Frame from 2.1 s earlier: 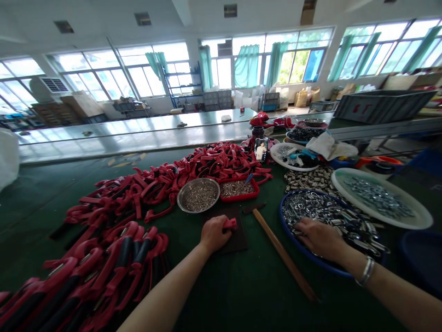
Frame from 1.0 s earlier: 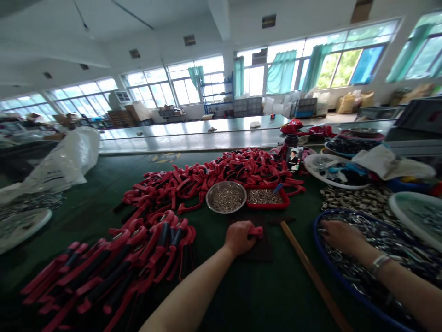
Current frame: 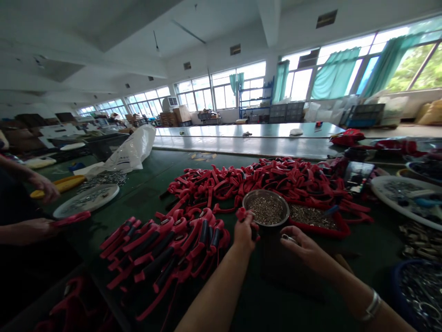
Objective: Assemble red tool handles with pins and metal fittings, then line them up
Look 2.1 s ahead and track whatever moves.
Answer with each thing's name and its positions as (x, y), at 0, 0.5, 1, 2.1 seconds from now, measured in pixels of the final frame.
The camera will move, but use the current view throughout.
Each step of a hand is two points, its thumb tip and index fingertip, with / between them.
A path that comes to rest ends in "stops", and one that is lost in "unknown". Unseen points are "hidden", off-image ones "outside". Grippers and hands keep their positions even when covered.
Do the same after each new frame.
red plastic tool handle: (246, 221) (256, 232) (260, 234) (276, 245)
shiny metal fitting: (288, 239) (268, 224) (269, 225) (281, 226)
left hand: (257, 213)/(256, 215) (262, 221)/(259, 222) (266, 224)/(266, 227) (278, 239)/(285, 243)
right hand: (283, 239)/(283, 236) (271, 225)/(271, 222) (275, 226)/(275, 222) (284, 222)/(282, 211)

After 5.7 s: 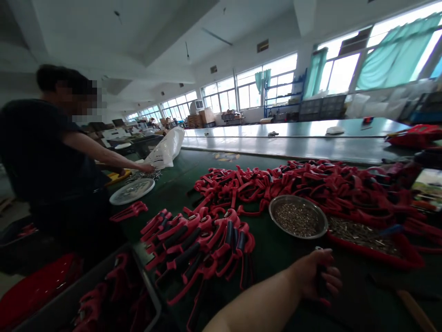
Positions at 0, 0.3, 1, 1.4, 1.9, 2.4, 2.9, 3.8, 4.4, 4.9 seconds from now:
red plastic tool handle: (322, 277) (330, 273) (323, 270) (325, 270) (327, 271) (325, 270) (327, 272) (333, 271) (332, 275) (330, 274)
shiny metal fitting: (318, 249) (324, 247) (315, 244) (315, 245) (319, 245) (318, 247) (317, 250) (329, 251) (327, 250) (325, 251)
left hand: (331, 253)/(331, 262) (325, 244)/(339, 267) (315, 239)/(337, 264) (320, 242)/(337, 262) (324, 246)/(334, 261) (309, 243)/(329, 269) (313, 245)/(332, 274) (333, 254)/(339, 262) (333, 255)/(338, 263) (329, 253)/(340, 264)

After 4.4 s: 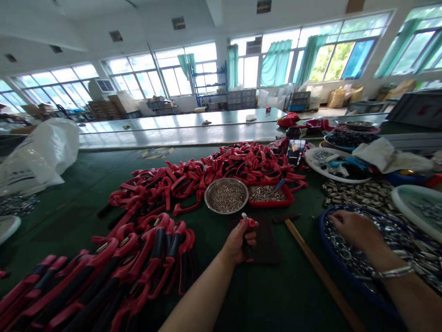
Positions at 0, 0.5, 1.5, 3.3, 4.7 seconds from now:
red plastic tool handle: (249, 233) (248, 233) (245, 239) (250, 246) (250, 244)
shiny metal fitting: (244, 216) (243, 217) (244, 216) (246, 229) (249, 228)
metal ring fitting: (330, 217) hidden hidden (259, 234) (261, 236)
left hand: (247, 218)/(252, 222) (246, 218)/(253, 222) (246, 219)/(250, 225) (257, 227)/(256, 235) (258, 229)/(259, 241)
right hand: (325, 215)/(327, 220) (256, 226)/(251, 219) (246, 226)/(244, 204) (262, 236)/(262, 233) (261, 240)/(262, 238)

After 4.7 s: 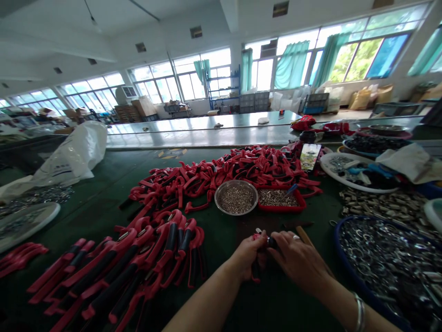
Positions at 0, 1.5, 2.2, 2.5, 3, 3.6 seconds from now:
red plastic tool handle: (259, 247) (260, 228) (260, 228) (260, 228) (261, 228) (261, 231)
small metal pin: hidden hidden (266, 198) (262, 221) (262, 221) hidden
left hand: (268, 232)/(268, 244) (270, 195)/(269, 196) (267, 199)/(267, 201) (265, 224)/(263, 223) (263, 220)/(263, 220) (267, 225)/(267, 223)
right hand: (270, 243)/(271, 241) (321, 268)/(315, 253) (321, 267)/(315, 252) (320, 267)/(315, 252) (320, 266)/(316, 252) (321, 272)/(317, 255)

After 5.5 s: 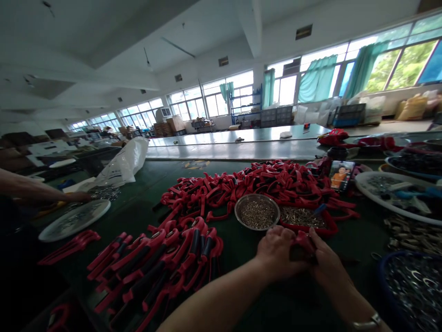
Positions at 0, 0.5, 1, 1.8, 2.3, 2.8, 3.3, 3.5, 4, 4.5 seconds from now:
red plastic tool handle: (304, 243) (287, 253) (287, 253) (284, 255) (289, 275) (292, 279) (291, 296) (291, 298) (290, 297) (291, 303)
red and black hooked tool handle: hidden hidden (186, 191) (243, 200) (270, 268) (273, 257) (275, 279) (276, 281) (281, 281) (283, 286)
metal ring fitting: hidden (301, 242) (301, 244) (295, 240) (299, 250) (308, 261) (297, 273) (296, 272) (301, 284) (304, 287)
left hand: (305, 254)/(294, 233) (213, 197)/(212, 193) (201, 185)/(198, 180) (243, 207)/(231, 204) (277, 241)/(282, 247) (283, 250)/(284, 248) (283, 262)/(292, 276) (283, 262)/(292, 274) (283, 268)/(291, 280) (292, 271)/(298, 290)
right hand: (306, 228)/(298, 229) (286, 237)/(290, 244) (286, 237)/(290, 244) (288, 234)/(287, 234) (291, 249)/(291, 255) (296, 257)/(299, 264) (289, 278)/(281, 266) (289, 278)/(294, 294) (296, 293)/(292, 296) (300, 299)/(291, 287)

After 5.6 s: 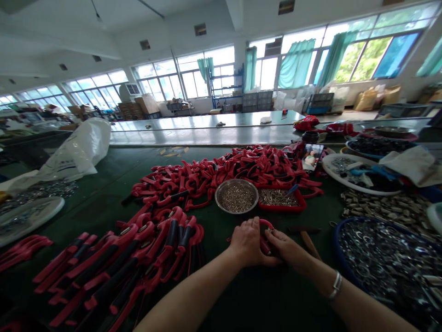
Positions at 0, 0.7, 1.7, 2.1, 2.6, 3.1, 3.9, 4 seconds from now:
small metal pin: hidden hidden (283, 193) (284, 214) (277, 225) (274, 228) hidden hidden
left hand: (281, 260)/(264, 220) (279, 257)/(267, 217) (270, 205)/(268, 206) (262, 225)/(258, 226) (263, 224)/(260, 226) (265, 235)/(262, 231) (271, 258)/(264, 229) (273, 258)/(263, 223)
right hand: (265, 229)/(259, 238) (279, 194)/(277, 195) (281, 193)/(281, 197) (283, 214)/(285, 223) (277, 224)/(282, 233) (274, 225)/(279, 232) (283, 235)/(273, 224) (283, 236)/(272, 223)

